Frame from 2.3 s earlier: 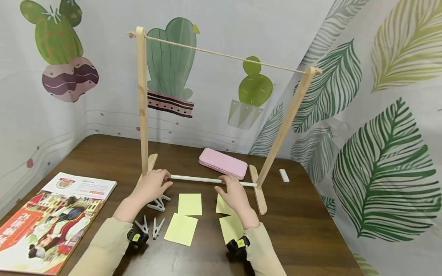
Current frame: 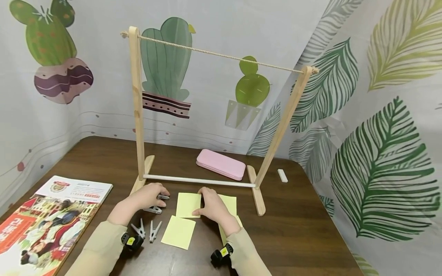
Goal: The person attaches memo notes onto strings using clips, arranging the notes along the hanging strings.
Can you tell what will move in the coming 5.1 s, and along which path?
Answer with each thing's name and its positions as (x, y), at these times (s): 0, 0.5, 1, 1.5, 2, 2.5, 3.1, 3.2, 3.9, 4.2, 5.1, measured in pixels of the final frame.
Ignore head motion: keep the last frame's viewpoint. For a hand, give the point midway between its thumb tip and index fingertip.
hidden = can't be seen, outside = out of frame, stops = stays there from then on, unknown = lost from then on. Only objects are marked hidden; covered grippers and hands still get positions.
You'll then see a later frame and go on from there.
yellow memo note: (189, 205) (191, 203) (191, 202) (192, 199) (202, 190) (223, 169) (252, 137) (254, 132) (267, 104) (269, 98) (273, 94)
gray plastic clip: (163, 197) (165, 197) (165, 197) (167, 196) (175, 192) (195, 170) (219, 126) (224, 120) (268, 82) (282, 67) (286, 64)
left hand: (168, 202) (169, 205) (169, 205) (171, 203) (180, 198) (199, 175) (225, 131) (231, 123) (276, 76) (292, 58) (298, 50)
right hand: (195, 204) (197, 200) (198, 205) (201, 203) (209, 191) (228, 169) (257, 140) (259, 134) (271, 106) (274, 100) (277, 95)

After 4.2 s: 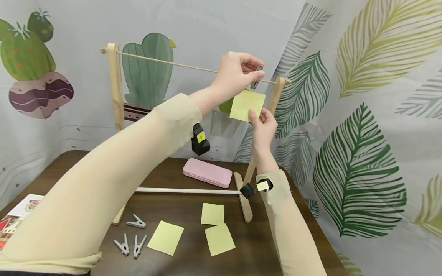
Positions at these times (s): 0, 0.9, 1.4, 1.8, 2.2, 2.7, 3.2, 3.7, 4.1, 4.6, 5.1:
yellow memo note: (247, 107) (250, 102) (250, 100) (251, 100) (252, 99) stops
left hand: (265, 69) (271, 62) (269, 63) (270, 64) (268, 66) (267, 67) (266, 67) (265, 67) (263, 67) (250, 75) (215, 108)
right hand: (252, 108) (255, 103) (256, 101) (257, 101) (258, 100) (257, 100) (257, 99) (253, 104) (250, 108) (242, 119) (234, 139)

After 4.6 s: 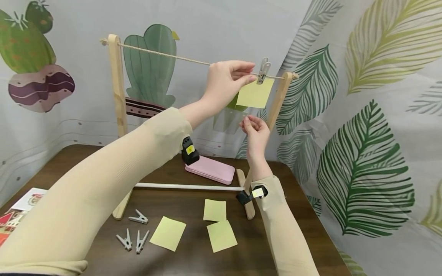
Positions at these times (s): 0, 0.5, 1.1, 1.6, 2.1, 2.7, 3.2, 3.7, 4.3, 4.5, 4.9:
gray plastic clip: (139, 218) (139, 218) (139, 218) (139, 218) (139, 218) (139, 218) (139, 218) (141, 217) (146, 211) (148, 209) (149, 206)
left hand: (256, 70) (219, 104) (173, 150) (156, 181) (151, 202) (144, 217) (139, 220) (140, 219) (145, 212) (147, 209) (150, 205)
right hand: (247, 116) (238, 136) (232, 163) (226, 181) (221, 194) (222, 206) (222, 209) (222, 206) stops

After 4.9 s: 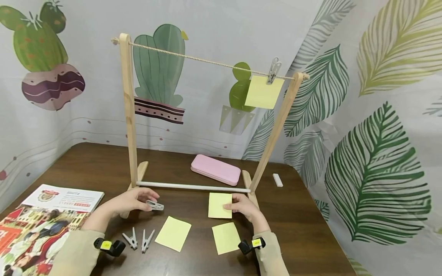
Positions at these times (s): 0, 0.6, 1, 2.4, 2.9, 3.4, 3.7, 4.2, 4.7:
yellow memo note: (220, 205) (220, 206) (219, 206) (222, 198) (220, 189) (219, 169) (218, 157) (223, 128) (227, 103)
gray plastic clip: (155, 205) (158, 201) (156, 199) (162, 194) (171, 176) (178, 152) (186, 135) (207, 104) (227, 78)
left hand: (156, 204) (158, 197) (159, 195) (164, 190) (173, 172) (179, 148) (190, 132) (212, 99) (233, 71)
right hand: (225, 206) (224, 207) (225, 207) (226, 196) (226, 188) (226, 171) (226, 158) (231, 129) (237, 105)

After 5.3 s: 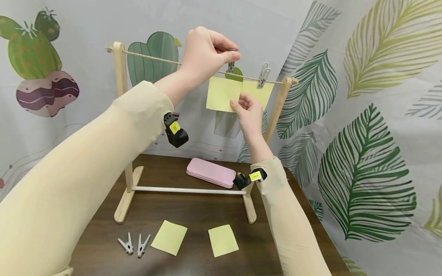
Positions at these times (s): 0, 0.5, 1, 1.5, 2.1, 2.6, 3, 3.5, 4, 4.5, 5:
left hand: (241, 51) (241, 55) (238, 59) (237, 60) (237, 59) (235, 61) (227, 60) (208, 75) (189, 119) (162, 152) (154, 184)
right hand: (233, 97) (235, 98) (233, 95) (234, 94) (234, 95) (234, 100) (231, 106) (223, 117) (212, 139) (200, 165) (186, 185)

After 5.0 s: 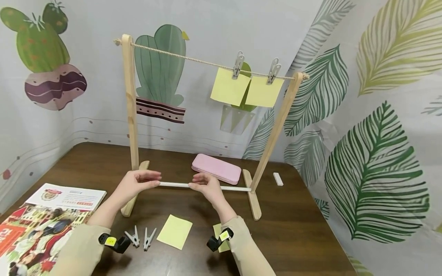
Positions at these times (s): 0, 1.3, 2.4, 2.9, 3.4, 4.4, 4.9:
yellow memo note: (175, 232) (174, 232) (176, 227) (179, 228) (180, 225) (182, 218) (182, 217)
gray plastic clip: (134, 238) (134, 238) (136, 237) (137, 236) (137, 235) (143, 222) (151, 207)
left hand: (160, 179) (137, 230) (137, 235) (138, 234) (139, 233) (143, 219) (154, 202)
right hand: (192, 182) (170, 218) (175, 219) (178, 218) (181, 216) (185, 210) (186, 210)

